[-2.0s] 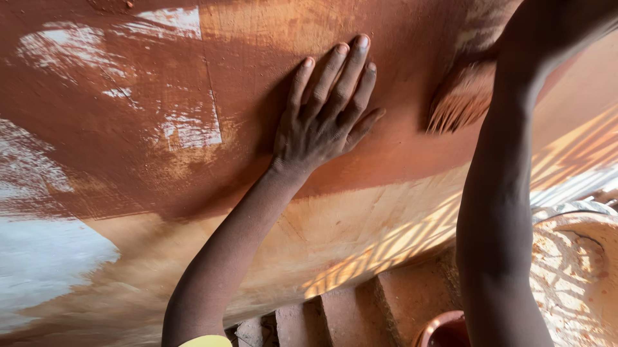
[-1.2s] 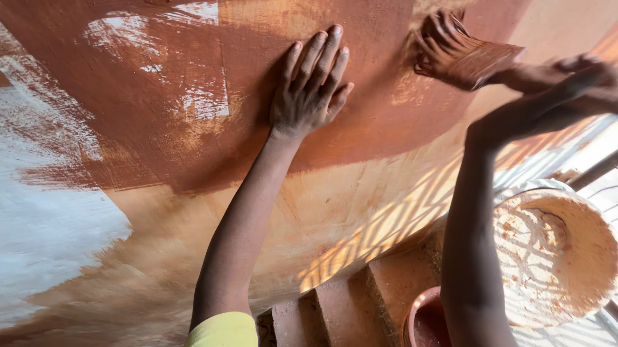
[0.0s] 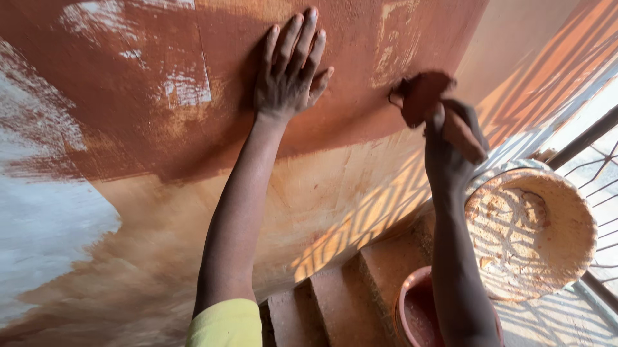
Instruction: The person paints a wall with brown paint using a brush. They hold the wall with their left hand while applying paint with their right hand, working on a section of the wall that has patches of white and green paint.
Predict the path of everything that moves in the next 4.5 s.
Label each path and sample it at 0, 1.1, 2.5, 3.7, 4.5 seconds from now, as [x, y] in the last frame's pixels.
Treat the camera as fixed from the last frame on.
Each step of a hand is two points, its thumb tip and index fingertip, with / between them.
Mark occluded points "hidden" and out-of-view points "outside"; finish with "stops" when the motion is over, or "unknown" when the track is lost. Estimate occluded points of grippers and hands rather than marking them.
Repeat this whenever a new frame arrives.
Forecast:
paint-covered flat paintbrush: [441, 114] [409, 114] [471, 83] [373, 141] [286, 128]
left hand: [328, 69]/[319, 34] [316, 65]/[320, 33] [319, 70]/[320, 38] [235, 111]/[239, 82] [213, 161]/[188, 86]
right hand: [432, 102]/[442, 95] [409, 137]/[422, 117] [468, 100]/[481, 88] [394, 154]/[399, 151] [310, 174]/[298, 163]

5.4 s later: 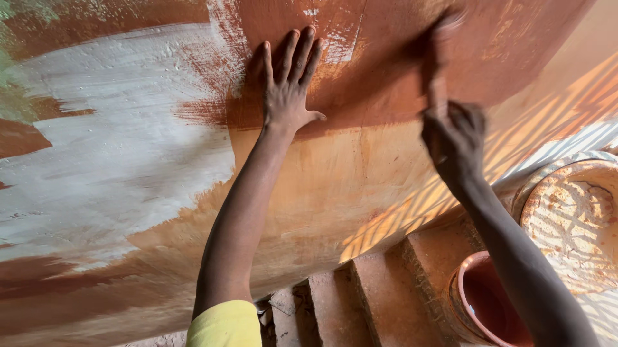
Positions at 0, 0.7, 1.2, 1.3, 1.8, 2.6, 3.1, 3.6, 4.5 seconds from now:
paint-covered flat paintbrush: [436, 72] [403, 103] [504, 72] [450, 97] [519, 61] [447, 119] [425, 147] [420, 137] [371, 145]
left hand: [322, 122]/[317, 41] [319, 68]/[340, 39] [387, 78]/[399, 17] [389, 93]/[413, 25] [387, 108]/[408, 28] [353, 74]/[416, 20] [376, 78]/[427, 21] [336, 105]/[331, 107] [293, 135]/[278, 102]
right hand: [422, 124]/[423, 114] [408, 144]/[405, 131] [488, 106]/[489, 104] [450, 142]/[449, 127] [494, 110]/[497, 101] [465, 158]/[460, 147] [437, 179]/[435, 170] [413, 167]/[413, 161] [378, 175]/[377, 171]

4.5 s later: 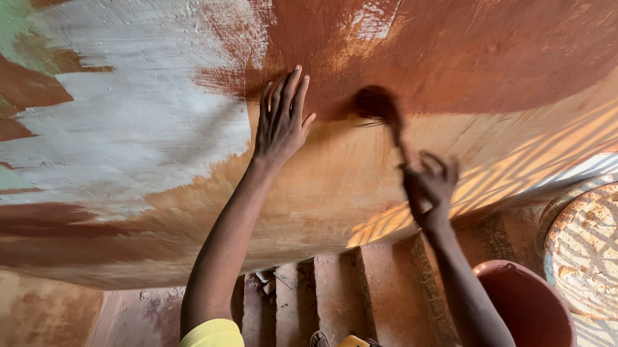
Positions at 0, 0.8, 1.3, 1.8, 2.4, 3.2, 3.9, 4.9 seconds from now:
paint-covered flat paintbrush: [399, 138] [499, 120] [396, 146] [419, 123] [406, 126] [434, 122] [405, 140] [489, 113]
left hand: [315, 116]/[303, 77] [323, 118]/[323, 86] [338, 136]/[339, 107] [354, 152]/[345, 132] [407, 160]/[410, 156] outside outside [318, 87]/[313, 50]
right hand: [400, 172]/[400, 168] [477, 149]/[479, 144] [399, 184]/[399, 174] [405, 156]/[408, 149] [416, 163]/[412, 143] [429, 156]/[442, 122] [409, 173]/[413, 140] [463, 136]/[492, 114]

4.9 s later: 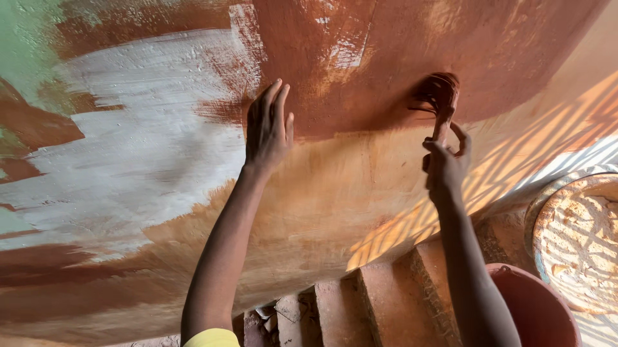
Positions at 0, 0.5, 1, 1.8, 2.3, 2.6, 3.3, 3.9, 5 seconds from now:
paint-covered flat paintbrush: [443, 118] [421, 108] [363, 114] [418, 45] [358, 78] [358, 88] [321, 135] [298, 149] [299, 95]
left hand: [293, 111]/[285, 80] [298, 140]/[279, 65] [272, 119]/[286, 62] [293, 136]/[286, 64] [295, 140]/[280, 67] [295, 139]/[278, 67] [280, 128]/[274, 61] [283, 98]/[276, 61] [293, 140]/[277, 70]
right hand: [425, 139]/[447, 118] [399, 139]/[421, 106] [366, 144]/[366, 108] [405, 62]/[422, 18] [370, 84]/[372, 58] [355, 123]/[367, 86] [330, 147]/[327, 124] [314, 147]/[310, 134] [307, 107]/[302, 80]

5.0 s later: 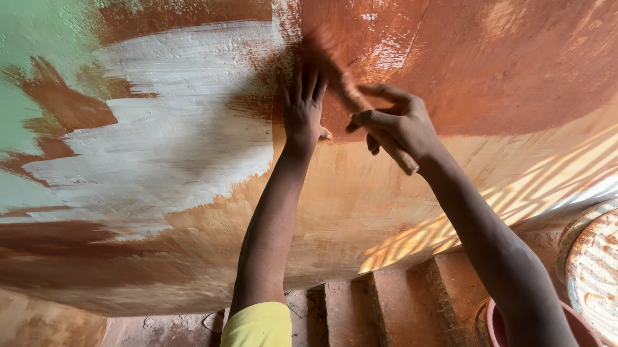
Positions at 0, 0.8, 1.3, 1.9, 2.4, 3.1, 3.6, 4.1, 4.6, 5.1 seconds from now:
paint-covered flat paintbrush: [353, 98] [505, 40] [528, 44] [432, 53] [398, 42] [363, 46] [381, 106] [349, 73] [324, 46] [335, 105]
left hand: [328, 139]/[324, 65] [332, 137]/[331, 60] [331, 138]/[327, 61] [437, 94]/[448, 64] [396, 74]/[400, 51] [363, 59]/[372, 50] [376, 130]/[386, 130] [354, 92]/[357, 89] [326, 62]/[331, 58] [328, 113]/[336, 110]
right hand: [362, 112]/[358, 82] [485, 52]/[522, 32] [511, 56]/[527, 33] [445, 77]/[437, 53] [440, 69]/outside [450, 47]/outside [451, 40]/outside [431, 26]/outside [399, 58]/outside [438, 55]/[439, 0]

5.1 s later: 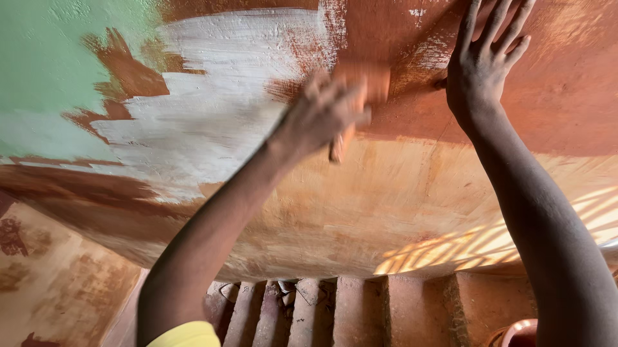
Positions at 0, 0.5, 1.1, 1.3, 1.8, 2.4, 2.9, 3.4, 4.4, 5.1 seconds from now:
paint-covered flat paintbrush: [354, 104] [353, 153] [350, 114] [352, 150] [365, 133] [358, 101] [348, 82] [365, 136] [364, 122] [368, 139]
left hand: [347, 112]/[354, 110] [348, 163]/[359, 164] [352, 134]/[354, 133] [348, 149]/[362, 154] [359, 152]/[373, 152] [360, 125]/[370, 118] [347, 106]/[358, 101] [361, 143]/[369, 147] [360, 135]/[372, 135] [362, 147]/[374, 149]
right hand: [477, 67]/[484, 9] [460, 65]/[483, 5] [472, 66]/[474, 13] [431, 75]/[475, 13] [433, 110]/[441, 55] [457, 108]/[441, 63] [454, 108]/[441, 66] [453, 113]/[445, 67] [455, 117]/[441, 73] [453, 119]/[441, 71]

